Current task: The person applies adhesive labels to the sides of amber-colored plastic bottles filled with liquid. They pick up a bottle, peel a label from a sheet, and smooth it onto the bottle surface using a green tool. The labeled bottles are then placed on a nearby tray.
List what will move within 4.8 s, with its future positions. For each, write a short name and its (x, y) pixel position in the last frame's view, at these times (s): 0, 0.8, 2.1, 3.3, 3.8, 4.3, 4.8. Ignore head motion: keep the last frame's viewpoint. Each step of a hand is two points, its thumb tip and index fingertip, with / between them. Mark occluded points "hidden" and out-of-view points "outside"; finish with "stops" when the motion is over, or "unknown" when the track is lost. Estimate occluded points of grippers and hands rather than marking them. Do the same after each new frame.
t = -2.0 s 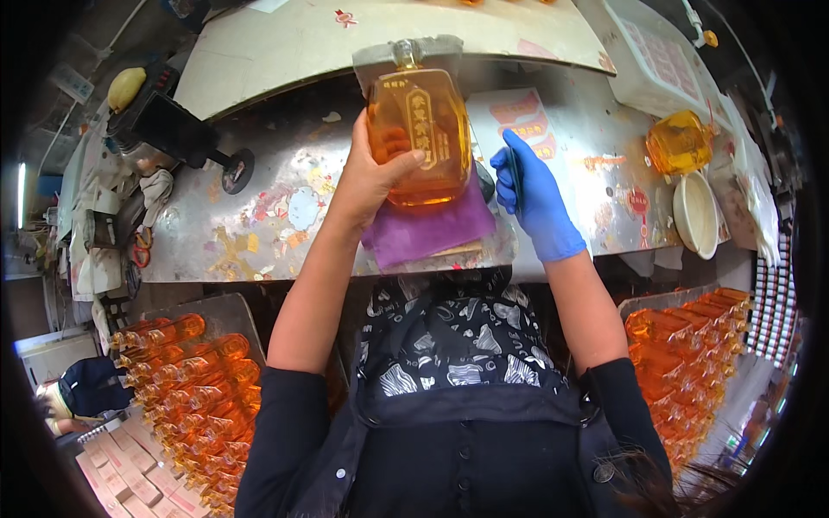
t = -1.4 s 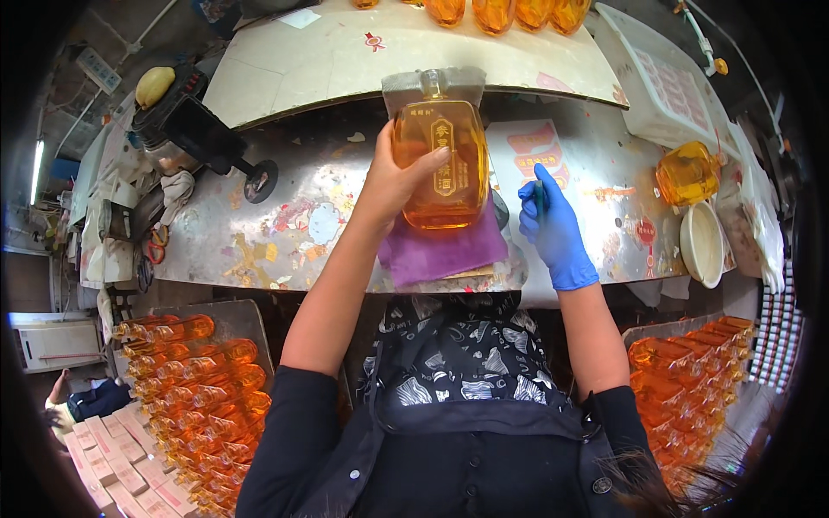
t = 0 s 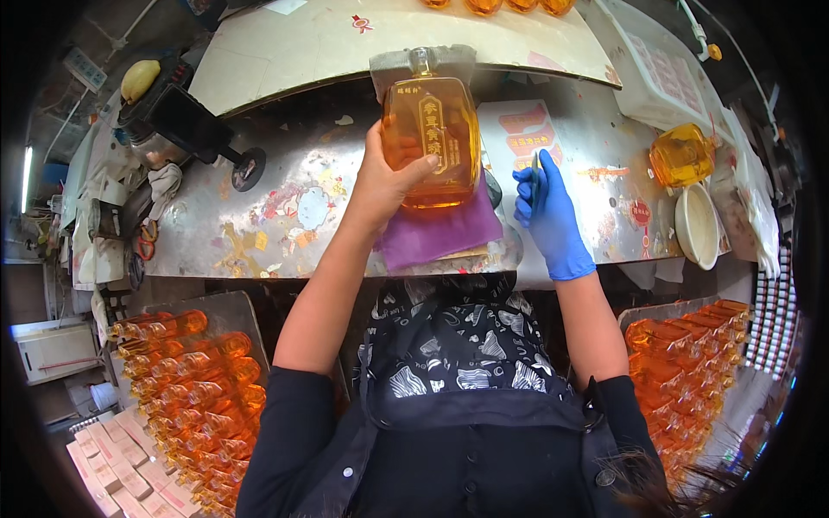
amber bottle: (431, 137) (434, 140) outside outside stops
amber bottle: hidden hidden hidden (157, 328) (186, 334) (210, 338) (272, 174)
green scraper card: (538, 183) (427, 75) (555, 154) (547, 155) (528, 191) (585, 252) (547, 195)
left hand: (436, 157)/(400, 120) (440, 166)/(402, 119) outside/(266, 1) (133, 133)/(115, 137) (167, 341)/(146, 342) (165, 335)/(145, 324) (183, 146)/(150, 96)
right hand: (541, 156)/(516, 173) (437, 80)/(438, 56) (557, 164)/(563, 148) (563, 160)/(555, 143) (526, 142)/(532, 170) (584, 202)/(581, 193) (542, 162)/(556, 160)

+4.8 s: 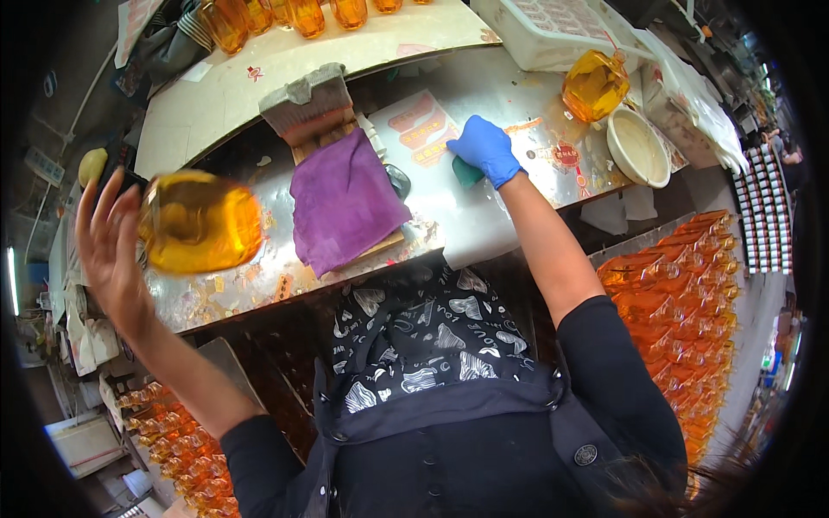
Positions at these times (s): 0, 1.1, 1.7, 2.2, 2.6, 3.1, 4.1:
amber bottle: (197, 223) (329, 151) stops
green scraper card: (466, 171) (469, 160) (364, 153) (396, 208) (391, 208) (395, 216) (395, 219)
clear label with gold lettering: (424, 132) (433, 120) (327, 150) (331, 150) (335, 156) stops
left hand: (124, 216)/(95, 184) (305, 125)/(305, 124) (330, 162)/(296, 138) (327, 170)/(305, 144) (307, 124)/(297, 121) stops
right hand: (450, 142)/(465, 136) (436, 110)/(430, 104) (304, 127)/(312, 118) (338, 162)/(352, 144) (341, 159)/(356, 145) (350, 167)/(363, 159) (352, 170)/(374, 168)

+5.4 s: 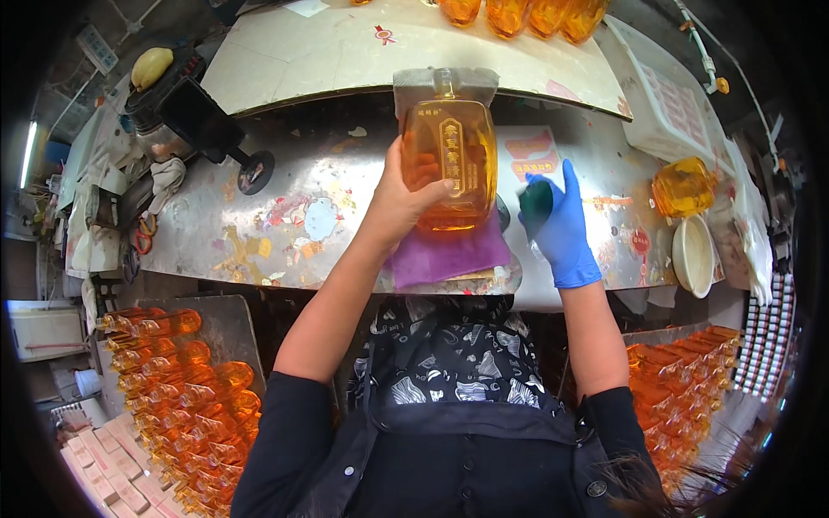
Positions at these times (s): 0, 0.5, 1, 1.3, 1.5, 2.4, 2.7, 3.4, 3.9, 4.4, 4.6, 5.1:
amber bottle: (448, 158) (449, 160) (449, 160) (447, 160) (449, 158) (446, 156) (442, 160) outside outside stops
amber bottle: hidden hidden hidden hidden hidden hidden hidden hidden (142, 343) (153, 329) (156, 327) (153, 254)
green scraper card: (535, 207) (512, 134) (517, 143) (459, 145) (453, 82) (454, 167) (447, 144) (551, 193) (536, 181) (485, 234) (561, 297) (530, 173)
left hand: (453, 180)/(423, 137) (451, 187)/(426, 136) (454, 185)/(426, 137) (451, 186)/(424, 137) (420, 159)/(411, 137) (407, 122)/(426, 137) (429, 143)/(428, 148) outside (183, 87)/(162, 76) (170, 301)/(162, 332) (159, 310)/(162, 337) (155, 259)/(134, 255)
right hand: (558, 175)/(533, 169) (517, 131)/(514, 114) (522, 140)/(520, 123) (464, 147)/(460, 124) (461, 114)/(449, 98) (481, 182)/(466, 171) (475, 151)/(469, 137) (553, 203)/(558, 189) (551, 183)/(543, 167) (512, 203)/(484, 221) (553, 234)/(542, 258) (532, 140)/(538, 144)

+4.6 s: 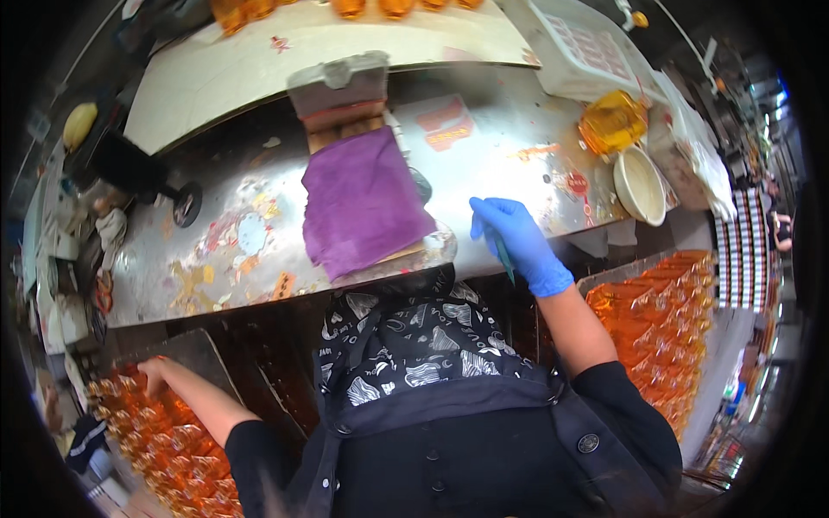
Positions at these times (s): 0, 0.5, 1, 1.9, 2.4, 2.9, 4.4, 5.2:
amber bottle: (133, 379) (103, 296) (338, 131) (355, 145) (354, 146) (353, 144) (365, 143) (365, 143)
green scraper card: (504, 255) (452, 143) (456, 145) (463, 152) (463, 154) (464, 152) (512, 176) (525, 211)
clear label with gold lettering: (440, 117) (440, 117) (440, 117) (443, 116) (446, 115) (447, 115) (494, 115) (524, 140)
left hand: (133, 363)/(142, 389) (109, 304)/(91, 305) (311, 128)/(311, 116) (329, 127)/(332, 126) (329, 126)/(331, 126) (329, 124)/(329, 126) (458, 99)/(452, 101) (381, 35)/(370, 20)
right hand: (480, 195)/(475, 221) (447, 111)/(455, 114) (441, 121)/(456, 113) (460, 100)/(461, 104) (461, 104)/(460, 104) (458, 101)/(463, 103) (484, 114)/(494, 108) (496, 124)/(488, 111)

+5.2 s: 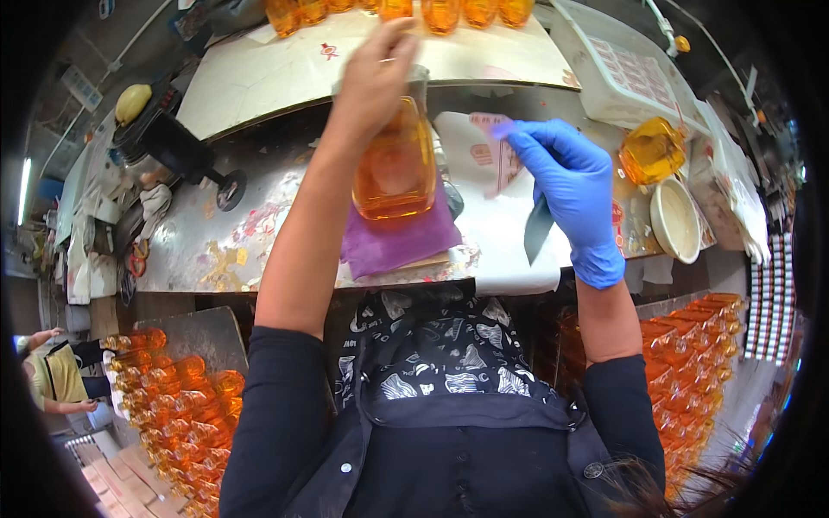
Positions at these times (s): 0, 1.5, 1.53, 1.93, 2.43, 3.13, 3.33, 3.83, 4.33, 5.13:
green scraper card: (538, 229) (447, 242) (448, 242) (454, 233) (456, 233) (461, 249) (468, 197) (445, 228) stops
clear label with gold lettering: (500, 153) (390, 151) (390, 150) (388, 148) (393, 159) stops
left hand: (411, 51)/(403, 36) (364, 105)/(357, 112) (362, 104)/(358, 112) (395, 172)/(365, 134) (376, 113)/(359, 115) (396, 179)/(368, 142) (384, 141)/(351, 120) (371, 117)/(349, 115) (387, 127)/(351, 115) (371, 109)/(352, 113)
right hand: (513, 141)/(507, 128) (404, 171)/(421, 157) (404, 172)/(420, 158) (402, 165)/(411, 157) (403, 161)/(415, 154) (413, 171)/(422, 165) (480, 144)/(449, 156) (401, 176)/(421, 173) (403, 180)/(422, 174) (408, 168)/(416, 169)

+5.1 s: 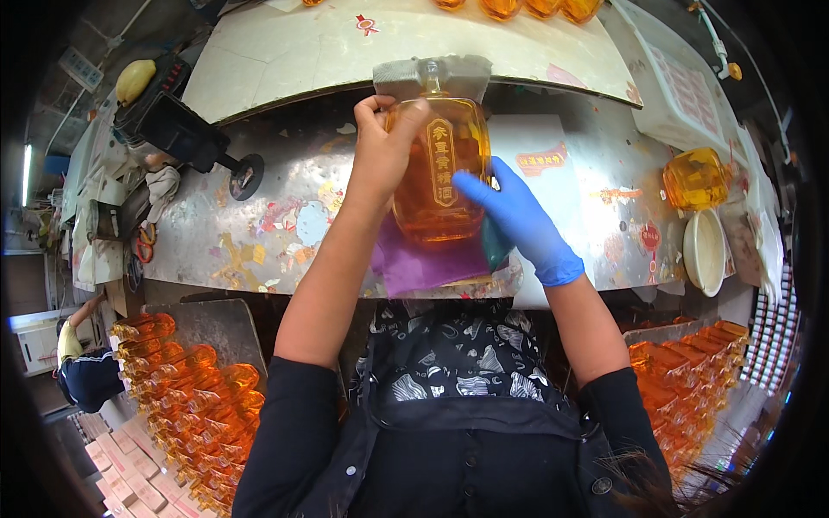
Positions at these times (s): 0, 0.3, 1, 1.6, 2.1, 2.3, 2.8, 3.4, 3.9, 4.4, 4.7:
amber bottle: (439, 164) (436, 161) (438, 161) (439, 160) (439, 162) (440, 162) (439, 161) (436, 160) (437, 162) outside outside
green scraper card: (495, 242) (497, 231) (492, 243) (524, 182) (475, 149) (517, 151) (508, 154) (428, 158) (480, 59) (563, 183) (573, 190)
left hand: (423, 101)/(395, 99) (445, 173)/(402, 119) (429, 112)/(405, 102) (426, 152)/(396, 128) (449, 176)/(401, 127) (446, 180)/(403, 126) (435, 136)/(406, 109) (352, 119)/(396, 126) (416, 149)/(415, 149) outside/(211, 13) outside
right hand: (461, 176)/(463, 170) (475, 158)/(462, 168) (461, 173)/(462, 169) (533, 161)/(508, 164) (486, 145)/(478, 127) (527, 140)/(519, 128) (518, 150)/(511, 133) (466, 168)/(442, 157) (491, 71)/(488, 43) (569, 197)/(576, 174) (586, 199)/(585, 180)

